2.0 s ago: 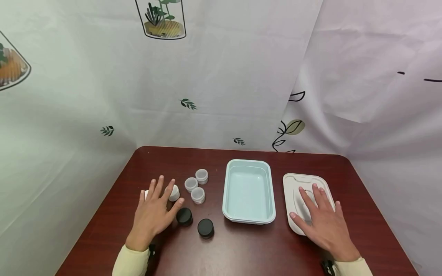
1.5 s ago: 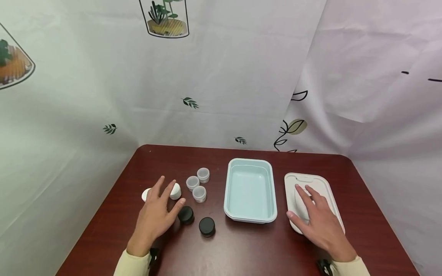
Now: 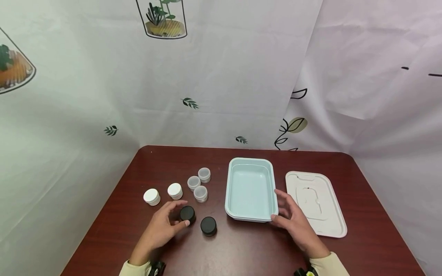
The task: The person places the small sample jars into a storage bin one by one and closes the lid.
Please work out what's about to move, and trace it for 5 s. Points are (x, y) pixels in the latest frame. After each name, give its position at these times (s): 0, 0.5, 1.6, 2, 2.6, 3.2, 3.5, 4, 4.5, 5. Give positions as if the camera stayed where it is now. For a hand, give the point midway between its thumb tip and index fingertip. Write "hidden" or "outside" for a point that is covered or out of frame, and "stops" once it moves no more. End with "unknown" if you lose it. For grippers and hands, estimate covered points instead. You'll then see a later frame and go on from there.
small black jar: (188, 215) (188, 215) (217, 178) (235, 171) (250, 171) (260, 174) stops
left hand: (184, 215) (185, 214) (215, 177) (232, 170) (249, 171) (259, 173) (259, 175) (258, 174) (249, 164) (219, 181)

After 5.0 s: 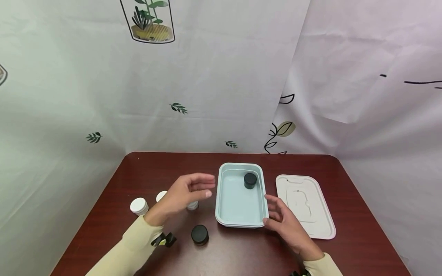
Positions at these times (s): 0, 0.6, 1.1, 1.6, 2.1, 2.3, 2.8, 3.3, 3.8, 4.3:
small black jar: (200, 235) (200, 235) (200, 235) (200, 232) (202, 208) (209, 198) (234, 186) (247, 188) (252, 189) (251, 192)
left hand: (210, 187) (193, 225) (199, 237) (198, 234) (202, 209) (209, 199) (235, 187) (248, 189) (252, 191) (251, 195)

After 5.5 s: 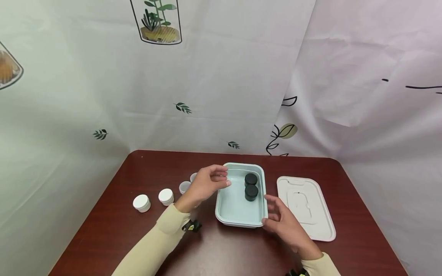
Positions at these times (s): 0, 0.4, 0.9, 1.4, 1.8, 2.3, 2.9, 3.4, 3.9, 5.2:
small white jar: (142, 203) (142, 203) (142, 203) (142, 203) (143, 203) (141, 200) (170, 185) (217, 179) (244, 190) (253, 204)
left hand: (226, 177) (183, 175) (140, 184) (135, 199) (137, 204) (136, 199) (165, 184) (214, 178) (243, 190) (252, 208)

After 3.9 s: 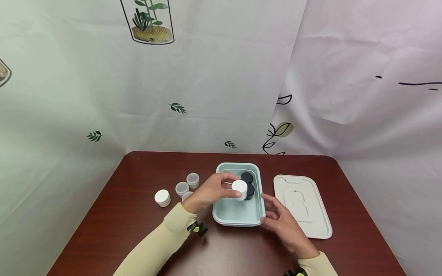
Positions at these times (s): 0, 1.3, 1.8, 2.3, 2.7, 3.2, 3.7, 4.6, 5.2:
small white jar: (239, 189) (250, 204) stops
small white jar: (162, 198) (162, 198) (162, 198) (162, 198) (162, 198) (162, 198) (162, 198) (167, 186) (212, 188)
left hand: (239, 189) (248, 208) (246, 202) (217, 180) (171, 177) (154, 193) (158, 198) (162, 185) (208, 187)

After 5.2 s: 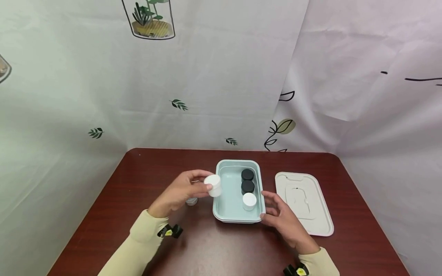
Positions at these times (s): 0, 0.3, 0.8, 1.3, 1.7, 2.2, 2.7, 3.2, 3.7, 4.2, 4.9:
small white jar: (213, 186) (233, 196) (241, 205) (244, 209) stops
small translucent jar: (183, 186) (183, 186) (183, 186) (183, 186) (183, 186) (183, 186) (183, 186) (183, 186) (183, 186) (183, 186) (181, 177)
left hand: (209, 184) (230, 197) (239, 209) (241, 212) (243, 214) (241, 210) (212, 182) (176, 172) (175, 184) (178, 186) (175, 176)

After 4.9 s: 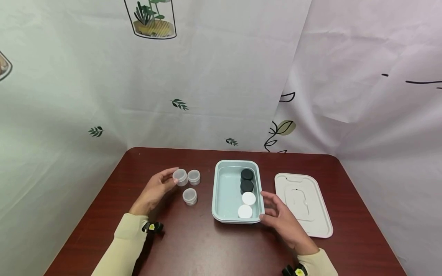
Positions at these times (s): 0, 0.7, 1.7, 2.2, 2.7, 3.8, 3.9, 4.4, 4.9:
small translucent jar: (180, 177) (214, 165) (236, 174) (237, 177) stops
left hand: (174, 176) (209, 163) (231, 173) (230, 178) (230, 176) (189, 168) (186, 173) (184, 192) (187, 197)

